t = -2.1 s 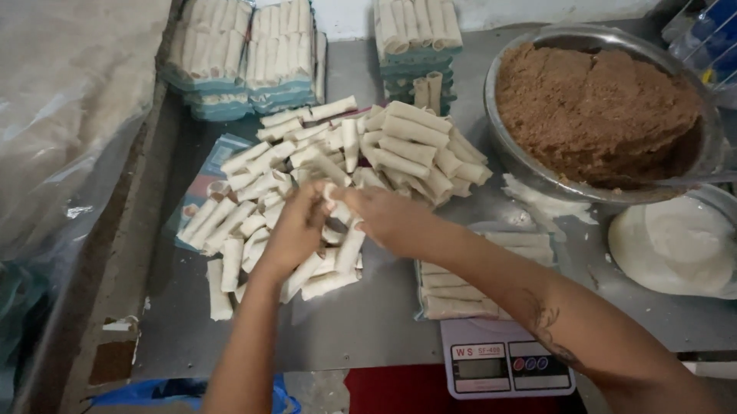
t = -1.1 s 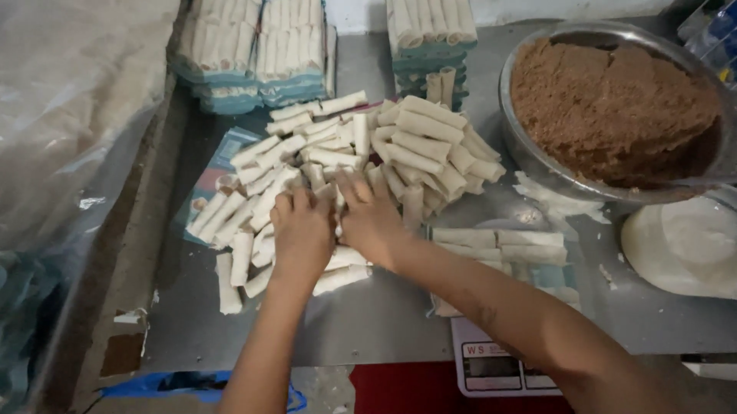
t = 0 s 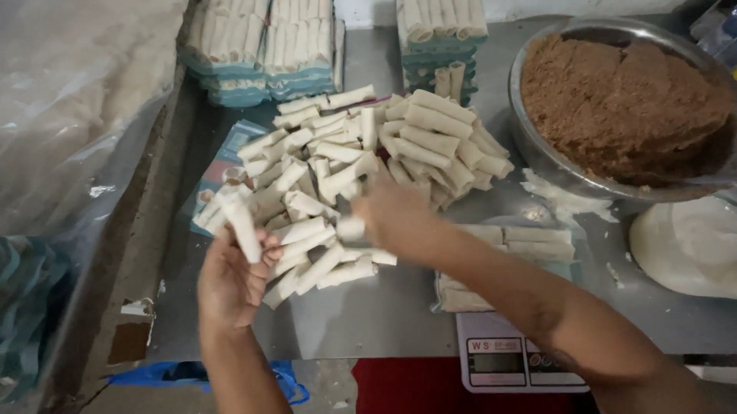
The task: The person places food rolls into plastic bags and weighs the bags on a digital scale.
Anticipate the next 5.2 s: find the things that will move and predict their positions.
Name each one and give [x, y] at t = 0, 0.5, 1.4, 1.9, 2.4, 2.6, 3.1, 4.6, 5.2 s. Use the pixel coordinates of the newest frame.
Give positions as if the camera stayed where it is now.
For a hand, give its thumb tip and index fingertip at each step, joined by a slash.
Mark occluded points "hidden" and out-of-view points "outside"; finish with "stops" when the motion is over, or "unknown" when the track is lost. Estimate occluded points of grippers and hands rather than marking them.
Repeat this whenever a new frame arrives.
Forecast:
clear and teal bag of rolls: [507, 265] [507, 265] [525, 266] [535, 265] [551, 266] [538, 267] [529, 266] [508, 273] [520, 268]
white spring roll: [241, 224] [267, 269] [511, 265] [534, 265] [675, 284] [643, 289] [609, 279] [564, 274] [564, 274]
white spring roll: [351, 228] [355, 255] [594, 278] [564, 261] stops
left hand: [222, 229]/[263, 227] [277, 274]/[293, 261] [484, 275]/[487, 267] [498, 276]/[499, 264] [494, 278]/[500, 240] [482, 277]/[471, 240] [477, 277]/[471, 237] [406, 271]/[388, 236] [530, 308]/[538, 288]
right hand: [368, 225]/[372, 226] [406, 260]/[371, 247] [608, 286]/[593, 268] [614, 276]/[597, 253] [673, 308]/[671, 299] [638, 306]/[641, 289] [607, 294]/[601, 275] [603, 281]/[583, 273] [599, 315]/[593, 298]

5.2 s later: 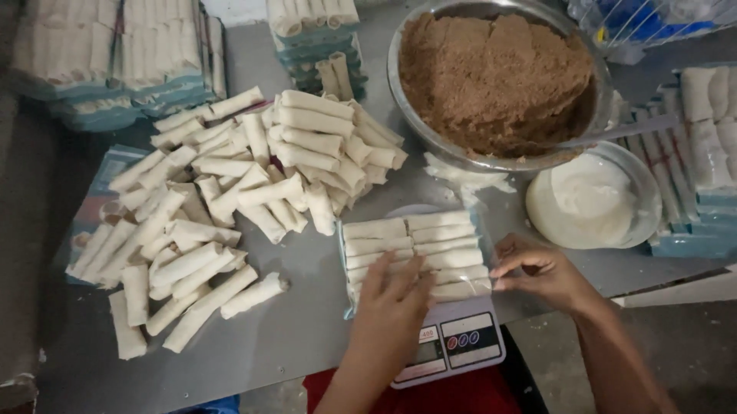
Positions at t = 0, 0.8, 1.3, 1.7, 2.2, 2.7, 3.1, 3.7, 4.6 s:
white spring roll: [439, 220] [439, 220] [436, 220] [482, 228] hidden hidden hidden hidden hidden
white spring roll: hidden hidden hidden hidden hidden [246, 221] [497, 218] [334, 262] [329, 287]
left hand: [430, 298]/[434, 277] [431, 300]/[436, 274] [442, 292]/[430, 284] [447, 295]/[427, 284] [266, 241]/[273, 216] [241, 223]/[245, 218] [344, 272]/[354, 244] [259, 228]/[274, 201] [407, 273]/[403, 236]
right hand: [499, 288]/[491, 273] [494, 252]/[482, 237] [469, 244]/[459, 220] [510, 236]/[513, 221] [286, 196]/[264, 167] [256, 233]/[255, 215] [504, 231]/[496, 208] [343, 243]/[335, 254] [517, 252]/[513, 240]

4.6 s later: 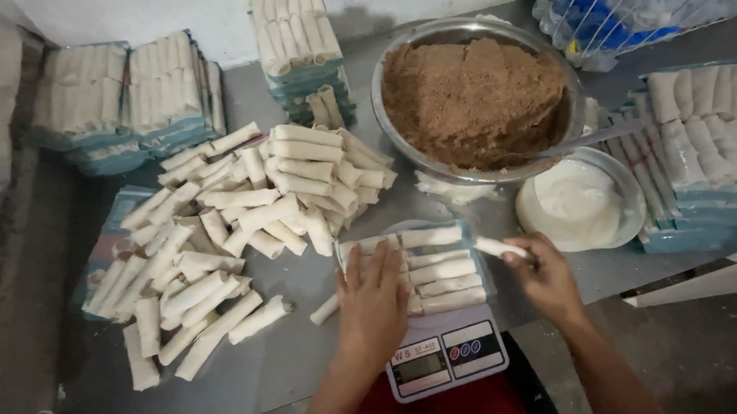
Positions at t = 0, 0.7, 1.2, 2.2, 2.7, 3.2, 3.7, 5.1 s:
clear and teal bag of rolls: [412, 271] [412, 270] [411, 267] [409, 271] [412, 268] [412, 265] [410, 263] [395, 275]
white spring roll: [502, 250] [451, 244] [436, 241] stops
white spring roll: [454, 299] [454, 299] [454, 299] [454, 299] [454, 299] [454, 299] [458, 290] [334, 322]
left hand: [403, 284]/[397, 249] [376, 305]/[424, 262] [379, 302]/[428, 264] [388, 259]/[388, 248] [409, 253]/[420, 244] [427, 294]/[435, 263] [434, 296]/[436, 262] [301, 354]/[312, 315]
right hand: [509, 257]/[505, 245] [487, 245]/[480, 234] [481, 248]/[451, 227] [477, 260]/[481, 279] [485, 255]/[476, 254] [489, 272]/[492, 265] [486, 289]/[477, 286] [322, 342]/[293, 326]

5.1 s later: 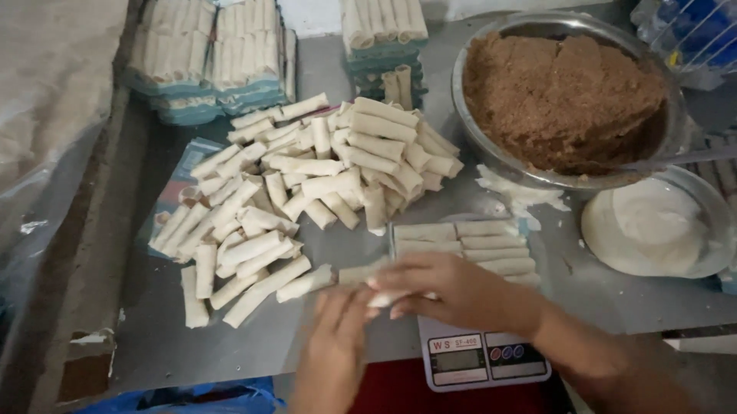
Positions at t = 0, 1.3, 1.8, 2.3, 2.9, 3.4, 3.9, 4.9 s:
white spring roll: hidden hidden hidden [235, 232] [483, 259] [567, 287] [535, 290] [507, 294]
left hand: [355, 322]/[372, 287] [367, 305]/[385, 285] [252, 254]/[254, 240] [234, 240]/[222, 234] [471, 272]/[467, 242] [461, 279]/[475, 245] [462, 284]/[470, 247] [372, 285]/[370, 253]
right hand: [391, 312]/[364, 292] [413, 306]/[405, 304] [373, 256]/[368, 243] [304, 236]/[296, 231] [515, 269]/[510, 245] [584, 294]/[577, 275] [556, 309]/[556, 282] [558, 251]/[538, 257]

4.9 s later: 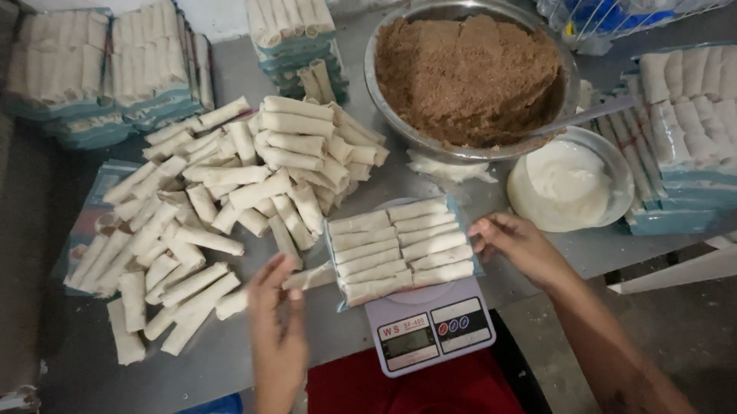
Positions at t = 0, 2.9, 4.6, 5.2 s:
clear and teal bag of rolls: [401, 251] [643, 148] stops
clear and teal bag of rolls: [150, 54] [150, 54] [127, 53] [387, 247]

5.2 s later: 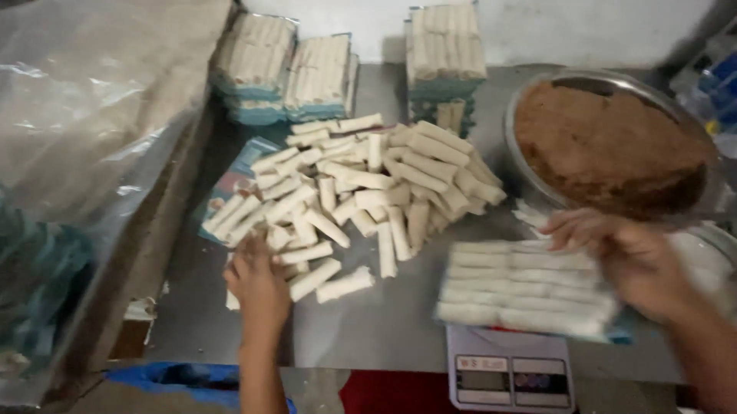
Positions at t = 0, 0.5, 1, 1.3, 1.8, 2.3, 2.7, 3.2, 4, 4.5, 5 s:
clear and teal bag of rolls: [527, 287] [494, 284] [497, 279] [502, 278] [499, 279] [497, 278] [501, 278] [504, 282] [488, 274] stops
bunch of three spring rolls: hidden [529, 304] [529, 304] [535, 301] [530, 303] [533, 301] [567, 303] [580, 215] hidden hidden hidden
white spring roll: hidden hidden hidden hidden hidden hidden hidden hidden [270, 277] [258, 298] hidden
white spring roll: hidden hidden hidden hidden hidden hidden hidden hidden [336, 253] [342, 248] [350, 243]
left hand: [273, 257]/[256, 234] [392, 280]/[395, 254] [509, 301]/[508, 270] [514, 300]/[511, 270] [508, 301]/[511, 268] [504, 300]/[508, 265] [503, 306]/[512, 266] [482, 301]/[494, 265] [300, 298]/[288, 278] [247, 312]/[256, 299] [279, 278]/[283, 260]
right hand: [600, 252]/[570, 248] [589, 298]/[587, 289] [562, 310]/[556, 289] [564, 313]/[556, 291] [572, 310]/[542, 287] [561, 316]/[540, 289] [596, 322]/[578, 286] [595, 237]/[580, 192] [357, 259]/[357, 255] [325, 250]/[315, 244] [353, 242]/[354, 233]

